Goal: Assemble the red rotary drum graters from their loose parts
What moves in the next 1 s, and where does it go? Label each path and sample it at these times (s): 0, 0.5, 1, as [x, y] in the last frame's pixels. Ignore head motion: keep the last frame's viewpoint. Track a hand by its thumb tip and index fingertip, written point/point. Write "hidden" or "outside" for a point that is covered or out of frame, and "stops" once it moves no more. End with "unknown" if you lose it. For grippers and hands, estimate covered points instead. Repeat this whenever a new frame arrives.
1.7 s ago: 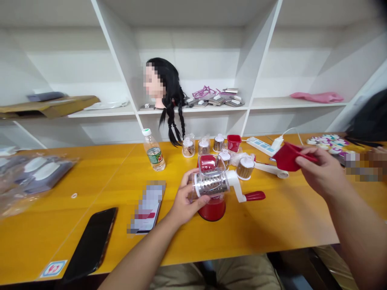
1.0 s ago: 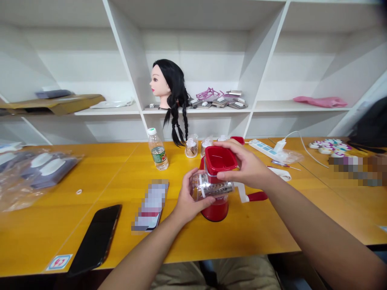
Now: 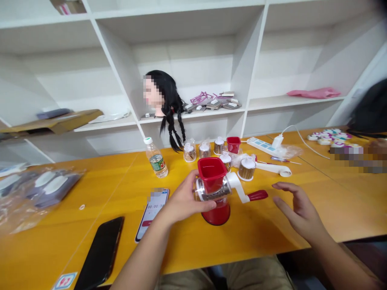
red square food pusher: [212, 172] [210, 171] [204, 167]
left hand: [215, 208]/[208, 173] [213, 202]/[204, 190] [205, 193]/[205, 194]

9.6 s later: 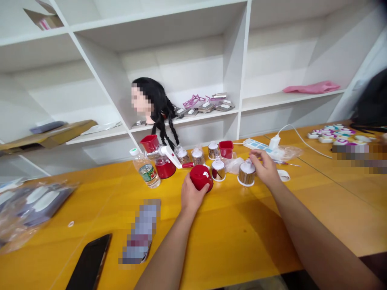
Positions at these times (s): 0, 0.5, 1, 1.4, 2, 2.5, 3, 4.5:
red square food pusher: [226, 149] [226, 149] [226, 149] [231, 135] [228, 156] [215, 192] [231, 174] hidden
round red grater base: [201, 178] [198, 179] [198, 180] [198, 180] [193, 184] [193, 184] [193, 184] [197, 181]
clear plastic grater housing: [231, 164] [231, 164] [229, 165] [229, 154] [221, 182] [211, 211] [213, 206] [229, 178]
left hand: [206, 185]/[190, 174] [202, 187]/[188, 176] [202, 186]/[189, 176] [202, 186]/[189, 176] [207, 193]/[195, 174] [219, 217]/[208, 188] [219, 220]/[209, 194] [207, 188]/[187, 176]
right hand: [250, 157]/[251, 152] [228, 160]/[228, 136] [228, 165]/[224, 153] [230, 149]/[229, 140] [226, 178]/[222, 163] [219, 200]/[214, 173] [244, 174]/[242, 179] [235, 181]/[240, 162]

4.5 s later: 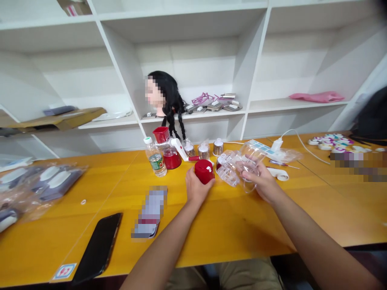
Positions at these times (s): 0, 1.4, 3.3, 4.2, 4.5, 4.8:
round red grater base: [204, 171] [212, 210] [207, 210] [203, 199] stops
clear plastic grater housing: [238, 167] [215, 186] [209, 191] [208, 179] [204, 176] [207, 174]
left hand: [212, 178]/[194, 166] [219, 214]/[215, 187] [219, 207]/[210, 185] [213, 195]/[200, 180] unknown
right hand: [242, 172]/[246, 156] [223, 197]/[215, 172] [201, 185]/[197, 160] [231, 186]/[229, 170] [202, 198]/[215, 168] [231, 184]/[230, 162]

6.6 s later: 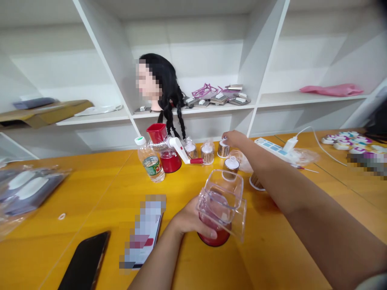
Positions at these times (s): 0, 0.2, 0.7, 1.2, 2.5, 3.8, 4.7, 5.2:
round red grater base: [213, 230] [215, 225] [212, 222] [211, 225] [211, 235] [213, 242] [220, 245] [218, 230]
clear plastic grater housing: [223, 203] [222, 196] [213, 186] [213, 186] [217, 192] [221, 197] [215, 198] [210, 186]
steel grater drum with white ends: [224, 147] [223, 138] [278, 227] [259, 230] [226, 198] [221, 204] [218, 203] [210, 194]
white crank handle: [300, 184] [300, 184] [300, 184] [300, 184] [300, 184] [300, 184] [300, 184] [287, 177]
left hand: [215, 242]/[221, 202] [221, 232]/[219, 197] [221, 220]/[209, 190] [218, 224]/[208, 191] [212, 218]/[200, 181] [223, 228]/[199, 189] [210, 214]/[204, 192] [209, 206]/[197, 215]
right hand: [219, 141]/[224, 141] [222, 131]/[228, 132] [284, 211]/[282, 206] [254, 252]/[254, 212] [247, 209]/[234, 208] [242, 205]/[226, 200] [215, 189]/[208, 178] [292, 175]/[289, 168]

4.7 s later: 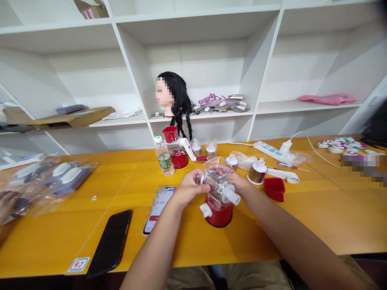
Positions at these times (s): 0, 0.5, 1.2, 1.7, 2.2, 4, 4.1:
round red grater base: [218, 213] [217, 203] [222, 202] [221, 203] [220, 203] [216, 206] [216, 206]
clear plastic grater housing: [215, 181] [212, 172] [213, 173] stops
steel grater drum with white ends: [218, 186] [212, 179] [215, 179] stops
white crank handle: [283, 175] [276, 170] [305, 161] [285, 182] hidden [244, 188] [244, 188]
left hand: [212, 188]/[208, 178] [211, 185]/[202, 193] [215, 185]/[209, 181] [215, 184]/[210, 181] [212, 185]/[207, 185] [214, 186]/[211, 182] [214, 186]/[211, 181]
right hand: [216, 175]/[211, 169] [280, 168]/[278, 164] [305, 166]/[314, 163] [276, 172]/[278, 159] unknown

